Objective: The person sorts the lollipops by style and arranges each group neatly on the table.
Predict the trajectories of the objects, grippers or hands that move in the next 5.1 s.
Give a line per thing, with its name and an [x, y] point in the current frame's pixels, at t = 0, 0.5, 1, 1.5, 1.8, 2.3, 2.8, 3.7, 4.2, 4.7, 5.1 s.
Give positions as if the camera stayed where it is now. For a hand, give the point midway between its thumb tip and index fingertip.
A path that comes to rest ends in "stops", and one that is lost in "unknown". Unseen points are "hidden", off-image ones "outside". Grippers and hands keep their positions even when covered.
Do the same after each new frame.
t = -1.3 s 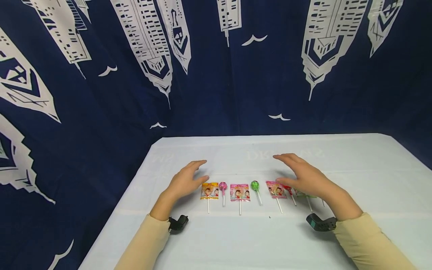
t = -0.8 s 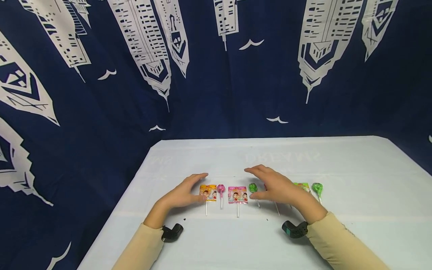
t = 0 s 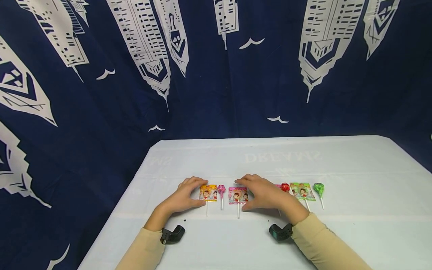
flat lollipop in orange wrapper: [209, 194] [209, 193] [208, 193] [207, 192] [207, 192] [204, 180] [207, 168] [214, 168] stops
left hand: [212, 192] [212, 193] [211, 193] [210, 192] [211, 191] [208, 181] [211, 168] [217, 166] stops

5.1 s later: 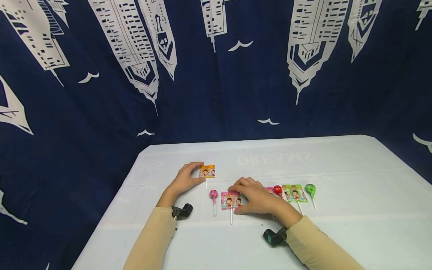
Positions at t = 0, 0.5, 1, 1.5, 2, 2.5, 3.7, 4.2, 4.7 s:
flat lollipop in pink wrapper: [232, 200] [231, 201] [232, 201] [231, 199] [231, 197] [234, 180] [225, 169] stops
right hand: [235, 201] [235, 202] [236, 202] [236, 199] [236, 197] [239, 181] [230, 169] stops

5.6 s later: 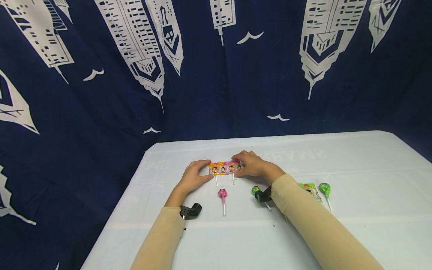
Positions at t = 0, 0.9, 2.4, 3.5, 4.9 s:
flat lollipop in pink wrapper: [282, 195] [282, 195] [279, 194] [275, 195] [271, 170]
right hand: [238, 166] [251, 161] [281, 194] [279, 197] [274, 172]

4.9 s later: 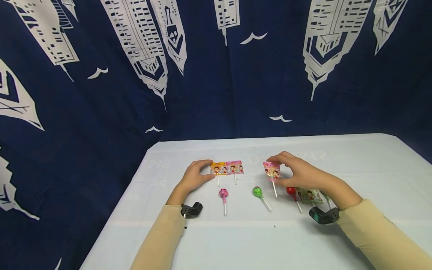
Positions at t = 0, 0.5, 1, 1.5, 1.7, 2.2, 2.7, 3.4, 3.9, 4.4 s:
flat lollipop in pink wrapper: [272, 170] [257, 163] [249, 163] [248, 166] stops
right hand: [275, 172] [260, 164] [252, 164] stops

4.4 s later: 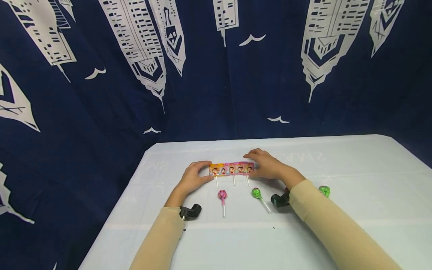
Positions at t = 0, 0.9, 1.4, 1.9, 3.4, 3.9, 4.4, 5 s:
right hand: [251, 166] [269, 168] [285, 176] [303, 185] [306, 197] stops

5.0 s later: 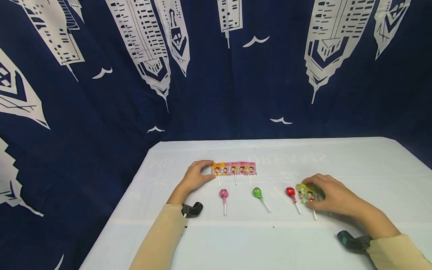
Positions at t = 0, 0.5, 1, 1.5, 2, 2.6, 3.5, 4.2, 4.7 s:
flat lollipop in green wrapper: [307, 193] [307, 186] [293, 171] [274, 166] [266, 167] stops
right hand: [308, 195] [307, 187] [295, 172] [276, 168] [268, 169] [266, 170] [264, 170] unknown

